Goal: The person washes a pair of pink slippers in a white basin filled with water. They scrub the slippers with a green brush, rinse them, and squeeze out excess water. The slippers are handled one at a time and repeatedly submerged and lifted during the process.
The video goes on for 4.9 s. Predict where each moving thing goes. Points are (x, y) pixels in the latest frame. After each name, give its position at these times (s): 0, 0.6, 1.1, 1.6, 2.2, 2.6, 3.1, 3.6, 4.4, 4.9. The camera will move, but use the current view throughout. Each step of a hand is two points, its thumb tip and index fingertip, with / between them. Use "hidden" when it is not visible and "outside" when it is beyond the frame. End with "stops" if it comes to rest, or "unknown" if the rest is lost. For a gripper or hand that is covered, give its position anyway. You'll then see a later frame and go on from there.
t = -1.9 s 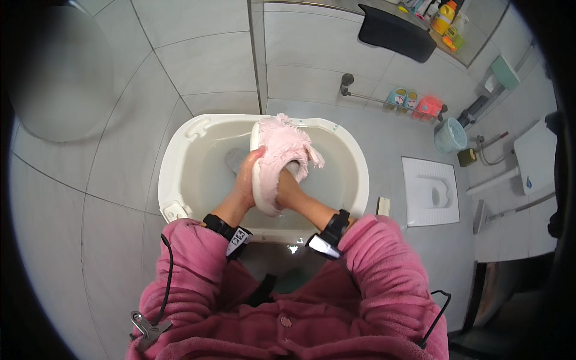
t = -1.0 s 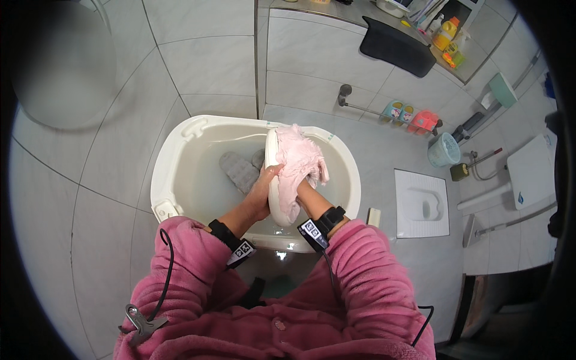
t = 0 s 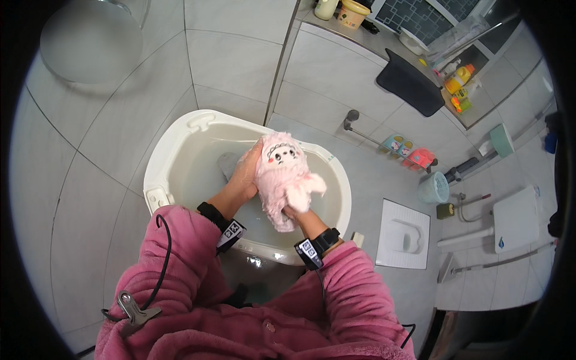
pink plush slipper: (284, 178) (296, 175) (293, 191) (296, 187) (302, 185) (281, 191) (289, 191) (281, 185) (285, 171) (299, 161)
left hand: (265, 142)/(278, 145) (272, 157)/(268, 146) (279, 151)/(273, 149) (280, 157)/(276, 152) (285, 173)/(285, 154) (270, 155)/(274, 146) (275, 162)/(272, 151) (297, 193)/(304, 177) (270, 152)/(270, 134) (288, 171)/(276, 147)
right hand: (294, 164)/(276, 161) (301, 162)/(287, 159) (294, 163)/(282, 158) (301, 182)/(292, 174) (298, 173)/(287, 168) (278, 167)/(268, 164) (274, 163)/(263, 160) (294, 172)/(279, 170) (301, 158)/(275, 149) (314, 151)/(293, 139)

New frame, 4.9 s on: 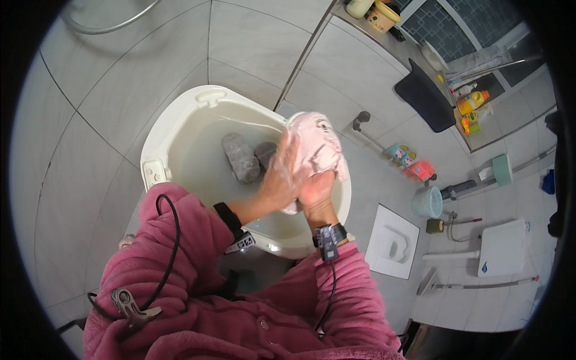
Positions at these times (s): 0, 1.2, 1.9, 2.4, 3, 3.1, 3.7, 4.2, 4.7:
pink plush slipper: (313, 157) (291, 182) (294, 177) (285, 173) (306, 163) (307, 172) (304, 182) (311, 162) (285, 178)
left hand: (301, 166)/(292, 138) (301, 155)/(303, 146) (298, 154)/(306, 140) (286, 139)/(295, 142) (298, 154)/(305, 138) (289, 141)/(292, 134) (283, 148)/(284, 140) (290, 170)/(287, 151) (284, 173)/(293, 165)
right hand: (330, 149)/(310, 133) (283, 176)/(283, 180) (296, 172)/(287, 167) (307, 157)/(291, 152) (313, 155)/(300, 167) (295, 163)/(294, 181) (301, 164)/(291, 171) (302, 158)/(313, 151) (309, 153)/(298, 162)

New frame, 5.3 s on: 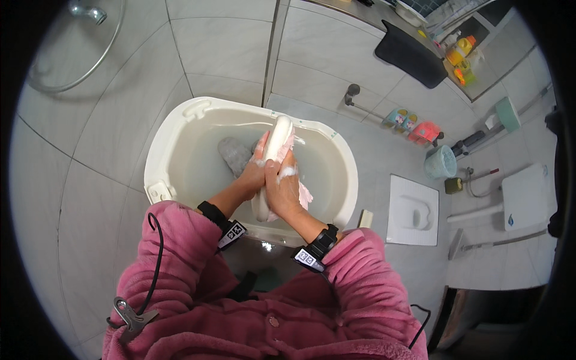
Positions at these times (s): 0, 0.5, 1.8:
left hand: (283, 165)/(268, 133) (278, 173)/(273, 138) (269, 154)/(265, 135)
right hand: (274, 154)/(284, 147) (288, 145)/(282, 139) (291, 146)/(285, 143)

